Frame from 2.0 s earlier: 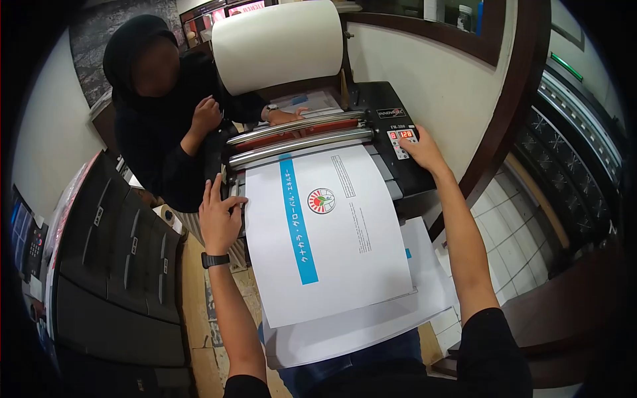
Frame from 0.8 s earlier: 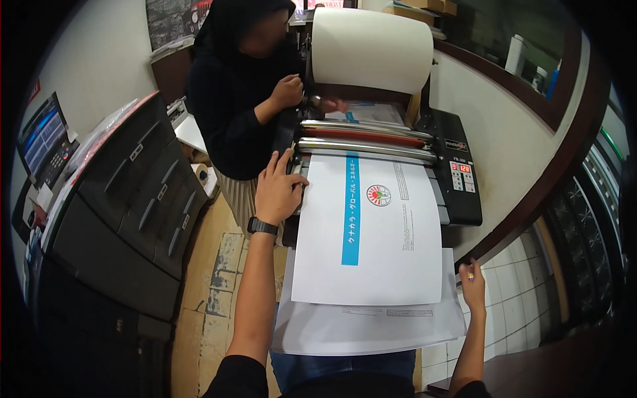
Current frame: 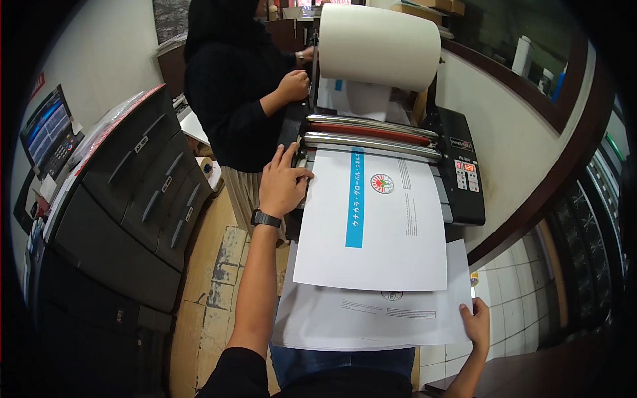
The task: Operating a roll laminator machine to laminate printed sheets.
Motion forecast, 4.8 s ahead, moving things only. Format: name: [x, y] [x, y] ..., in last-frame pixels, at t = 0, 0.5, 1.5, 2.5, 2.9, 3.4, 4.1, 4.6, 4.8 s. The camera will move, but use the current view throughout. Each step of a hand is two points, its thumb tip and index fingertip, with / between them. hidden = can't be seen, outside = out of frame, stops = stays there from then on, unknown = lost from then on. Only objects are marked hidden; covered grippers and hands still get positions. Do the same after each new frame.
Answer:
printed sheet with blue banner: [373, 213] [355, 183] stops
printed sheet with blue banner: [376, 313] [505, 335] [438, 370] [365, 300] [360, 295] [353, 279] [351, 273] stops
left hand: [301, 180]/[310, 176] [413, 228]/[423, 179] [413, 362]/[428, 358] [317, 246]/[320, 233] [312, 243]/[303, 219] [294, 168]/[293, 156] [305, 182]/[308, 179] stops
right hand: [460, 308]/[463, 304] [532, 358]/[537, 341] [472, 319]/[471, 310] [404, 290]/[409, 287] [352, 274]/[364, 236] [355, 228]/[371, 216] [359, 218]/[372, 209] [356, 218]/[374, 209] [356, 228]/[367, 208]

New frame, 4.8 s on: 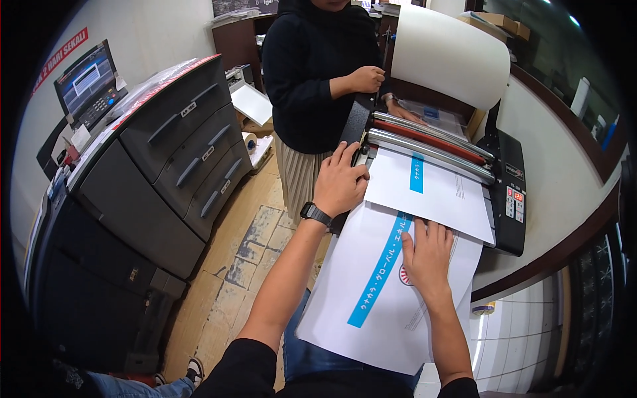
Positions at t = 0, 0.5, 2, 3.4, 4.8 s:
printed sheet with blue banner: [392, 281] [402, 282] [406, 271] hidden [408, 260]

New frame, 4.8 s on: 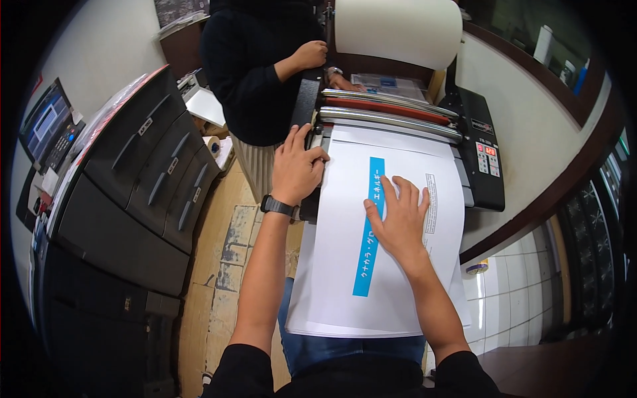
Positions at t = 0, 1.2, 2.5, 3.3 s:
printed sheet with blue banner: [386, 234] [388, 224] [389, 212] [388, 208]
right hand: [368, 203]/[386, 181] [370, 195]/[387, 176] [361, 203]/[374, 181] [328, 361]/[328, 354]

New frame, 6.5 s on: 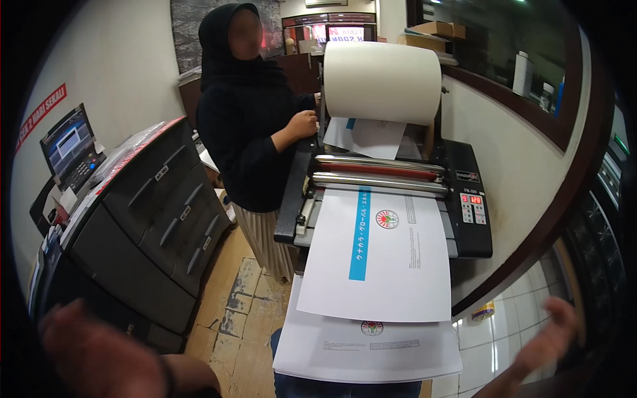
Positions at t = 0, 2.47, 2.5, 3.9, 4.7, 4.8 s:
printed sheet with blue banner: [370, 343] [410, 375] [406, 373] [397, 345] [398, 338] [397, 323]
right hand: [544, 345]/[554, 317] [474, 318]/[477, 322] [470, 319]/[471, 322] [449, 269]/[444, 246] [437, 261]/[450, 218] [436, 258]/[449, 215]

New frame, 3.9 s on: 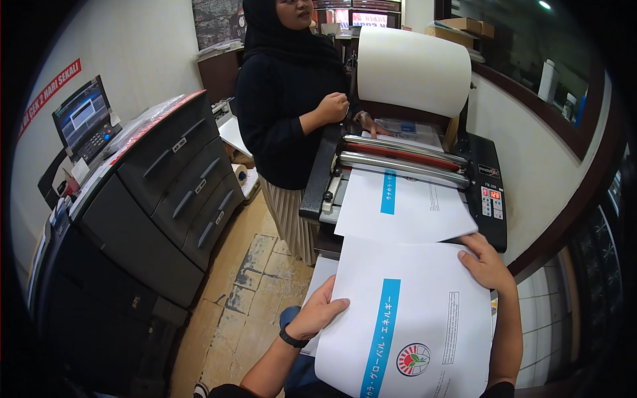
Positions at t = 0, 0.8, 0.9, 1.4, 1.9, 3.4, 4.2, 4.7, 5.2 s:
printed sheet with blue banner: [408, 328] [411, 320] [411, 306] [413, 302] [397, 281] [395, 273] [394, 268] [394, 264] [396, 261]
left hand: [348, 301]/[352, 276] [350, 297]/[359, 266] [350, 288]/[358, 260] [353, 282]/[361, 255] [347, 235]/[346, 230] [342, 200]/[342, 198] stops
right hand: [463, 257]/[460, 234] [453, 247]/[469, 207] [453, 244]/[468, 204] [454, 236]/[467, 195] [421, 258]/[431, 223] [403, 240]/[404, 227] [403, 240]/[404, 226] [403, 236]/[404, 223] [405, 233]/[405, 221]

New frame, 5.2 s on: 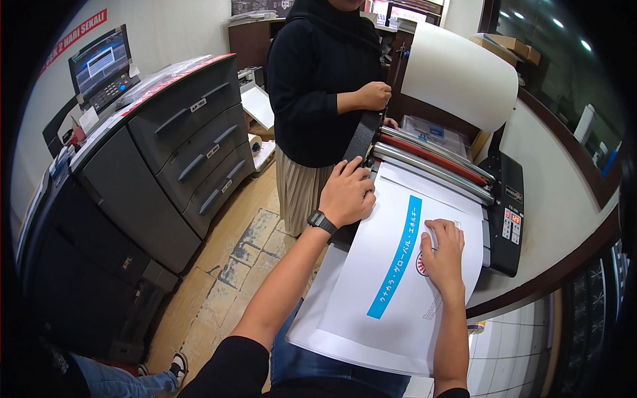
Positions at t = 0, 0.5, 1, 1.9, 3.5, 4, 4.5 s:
printed sheet with blue banner: [410, 264] [408, 262] [408, 261] [410, 256] [420, 246] stops
right hand: [426, 237]/[428, 226] [425, 237]/[427, 225] [426, 236]/[428, 225] [427, 231]/[429, 222] [309, 357]/[322, 328] [410, 351]/[437, 332] [432, 351]/[453, 344]

